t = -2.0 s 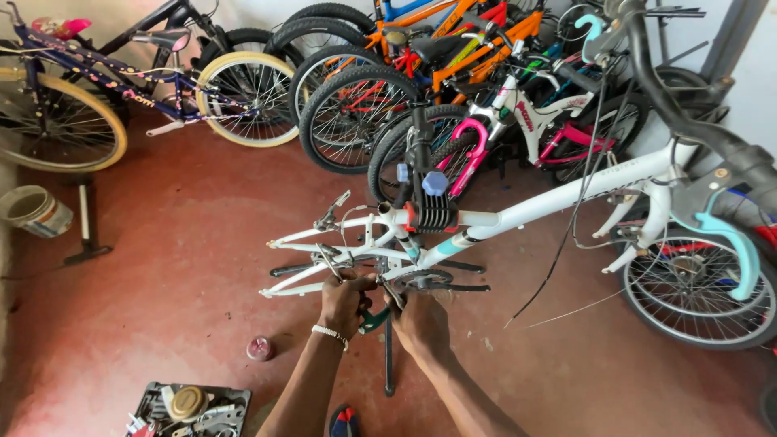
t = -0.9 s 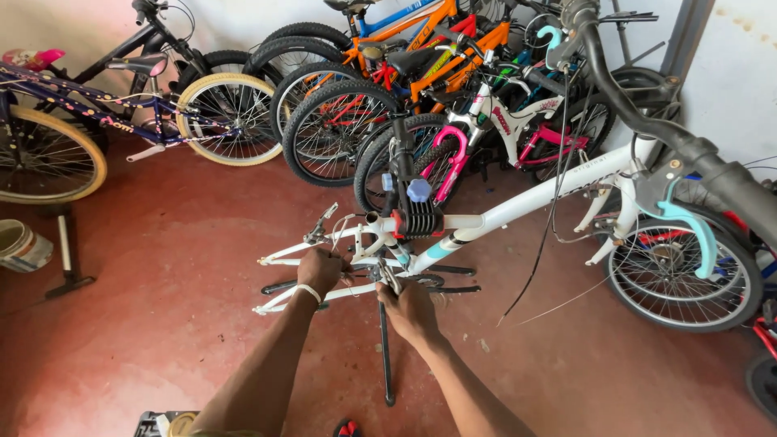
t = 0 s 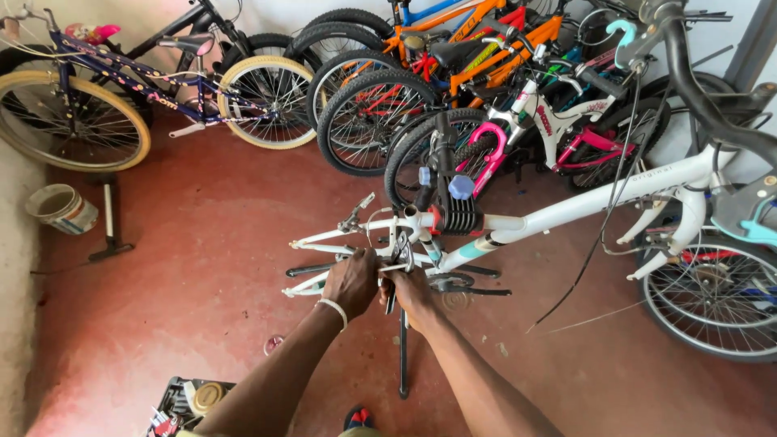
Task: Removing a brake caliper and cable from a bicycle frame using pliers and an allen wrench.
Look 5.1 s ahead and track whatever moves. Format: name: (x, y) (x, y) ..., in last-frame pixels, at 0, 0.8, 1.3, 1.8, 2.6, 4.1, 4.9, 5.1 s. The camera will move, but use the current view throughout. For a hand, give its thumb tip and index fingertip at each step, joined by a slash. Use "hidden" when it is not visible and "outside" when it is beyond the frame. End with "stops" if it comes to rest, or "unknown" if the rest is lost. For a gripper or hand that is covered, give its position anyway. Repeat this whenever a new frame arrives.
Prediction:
metal pliers: (396, 279) (393, 293) (386, 292) (387, 281) (383, 280) (367, 284) (305, 332) (296, 332)
teal T-handle allen wrench: hidden (343, 298) hidden hidden hidden (371, 346) (382, 297) (379, 273)
left hand: (374, 272)/(371, 267) (377, 257)/(377, 261) (373, 255)/(369, 262) (374, 263)/(367, 266) (373, 264)/(370, 260) (405, 262)/(411, 275) (320, 308)/(329, 297) (304, 297)/(302, 315)
right hand: (381, 267)/(380, 281) (379, 274)/(375, 284) (377, 271)/(372, 281) (379, 258)/(381, 262) (375, 261)/(380, 255) (365, 296)/(388, 285) (449, 305)/(439, 306) (444, 324)/(438, 326)

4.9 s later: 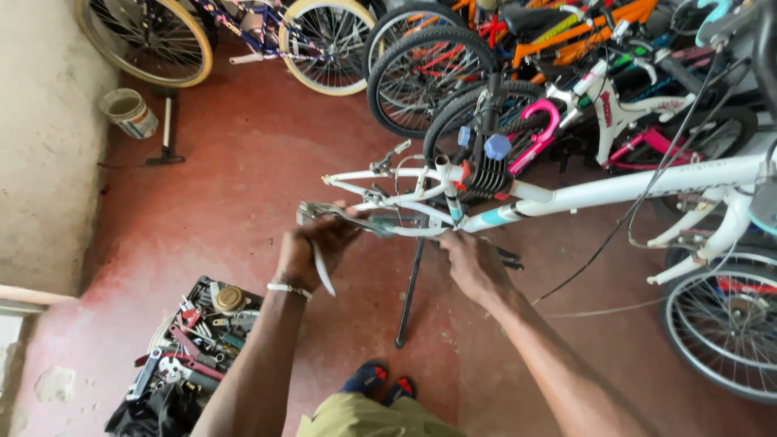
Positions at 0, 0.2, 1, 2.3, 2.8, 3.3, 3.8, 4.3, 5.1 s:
metal pliers: (316, 231) (309, 239) (380, 220) (385, 224) (367, 231) (353, 210) (366, 209) (370, 201) (370, 195)
teal T-handle allen wrench: (391, 227) (393, 202) (385, 196) (385, 195) (419, 173) (352, 163) (374, 166) (382, 170) (382, 157)
left hand: (332, 213)/(342, 206) (321, 211)/(317, 226) (386, 202)/(391, 206) (385, 202)/(389, 210) (380, 201)/(380, 214) (369, 195)/(369, 197) (380, 205)/(384, 200) (380, 205)/(384, 201) (393, 181)/(389, 186)
right hand: (452, 247)/(442, 247) (442, 260)/(436, 262) (429, 255)/(422, 260) (423, 245)/(422, 252) (425, 226)/(410, 238) (409, 193)/(407, 205) (394, 194)/(394, 201) (401, 179)/(399, 186) (392, 201)/(389, 206)

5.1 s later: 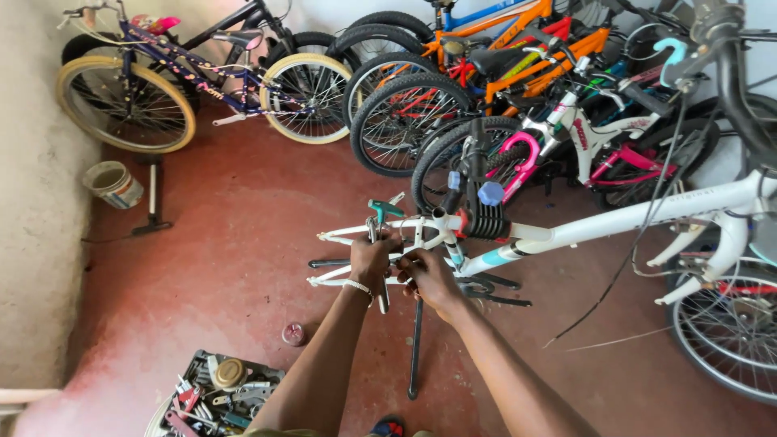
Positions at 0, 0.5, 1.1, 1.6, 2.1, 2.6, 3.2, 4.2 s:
metal pliers: (376, 252) (370, 246) (420, 240) (455, 240) (435, 214) stops
teal T-handle allen wrench: (384, 214) (357, 214) (419, 207) (446, 206) (440, 180) (450, 184) stops
white bicycle frame with handlebar: (549, 238) (553, 236) (565, 235) (586, 235) (566, 228) (578, 222) (571, 217) (556, 222)
left hand: (398, 236)/(394, 241) (385, 232)/(374, 240) (436, 237)/(436, 243) (471, 229)/(466, 238) (461, 209)/(447, 210) (460, 216)/(454, 211) stops
right hand: (401, 258)/(397, 262) (478, 235)/(469, 241) (509, 216)/(512, 219) (540, 244)/(536, 250) (480, 185)/(502, 187) (489, 187)/(494, 174) (477, 191)/(497, 182) (479, 190)/(487, 178)

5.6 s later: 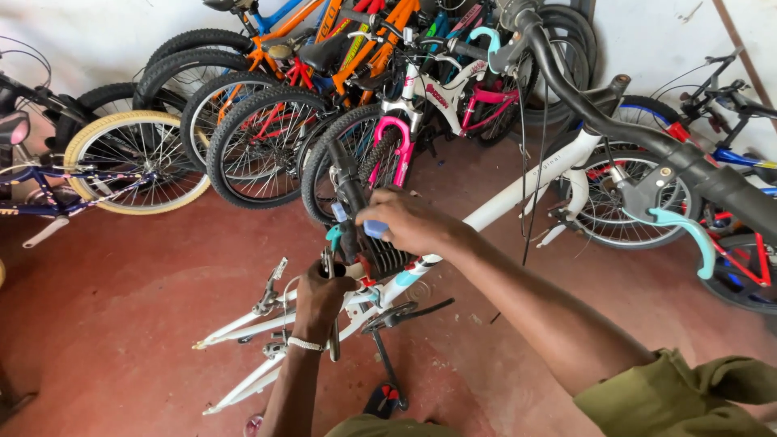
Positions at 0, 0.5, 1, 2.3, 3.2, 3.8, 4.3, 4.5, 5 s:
metal pliers: (330, 285) (333, 280) (329, 281) (301, 287) (308, 285) (297, 281) (435, 237) (476, 244) (489, 330)
teal T-handle allen wrench: (333, 240) (336, 239) (334, 238) (305, 236) (311, 235) (296, 229) (446, 155) (496, 172) (520, 234)
left hand: (360, 285)/(347, 272) (359, 285)/(347, 274) (360, 275)/(348, 269) (335, 272)/(325, 263) (340, 271)/(328, 266) (328, 264)/(317, 265) (462, 186)/(459, 204) (517, 227)/(513, 217) (494, 277)/(503, 280)
right hand: (377, 240)/(370, 227) (369, 240)/(362, 220) (403, 212)/(400, 203) (449, 233)/(465, 243) (376, 229)/(366, 223) (379, 236)/(367, 193) (477, 230)/(446, 250) (530, 250)/(499, 269) (510, 228)/(498, 238)

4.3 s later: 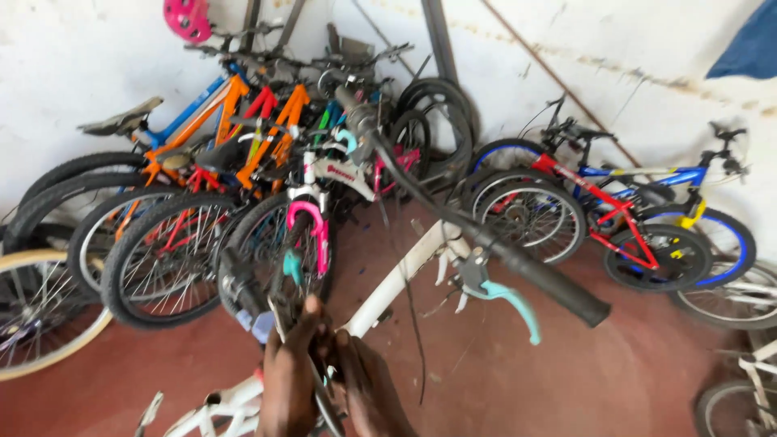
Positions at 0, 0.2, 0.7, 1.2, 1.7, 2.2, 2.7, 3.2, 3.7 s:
metal pliers: (297, 352) (345, 343) (377, 429) outside outside (207, 434) hidden hidden hidden
teal T-handle allen wrench: (293, 269) (349, 269) (390, 317) (344, 359) (365, 353) (412, 313) (567, 270) (487, 353) (561, 364)
white bicycle frame with handlebar: (358, 325) (358, 325) (358, 325) (358, 325) (358, 325) (358, 325) (372, 335) (405, 317) (420, 338)
left hand: (315, 294)/(317, 311) (379, 316)/(376, 305) (368, 372)/(383, 369) outside/(138, 419) (177, 414)/(170, 394) (249, 353)/(241, 363) (503, 265)/(495, 246) (450, 264)/(449, 247) (489, 276)/(481, 256)
right hand: (342, 330)/(321, 356) (401, 331)/(380, 357) (379, 314)/(373, 326) (320, 359)/(317, 380) (342, 352)/(335, 374) (389, 328)/(387, 331) (562, 280)/(537, 285) (506, 348)/(451, 342) (590, 365)/(516, 349)

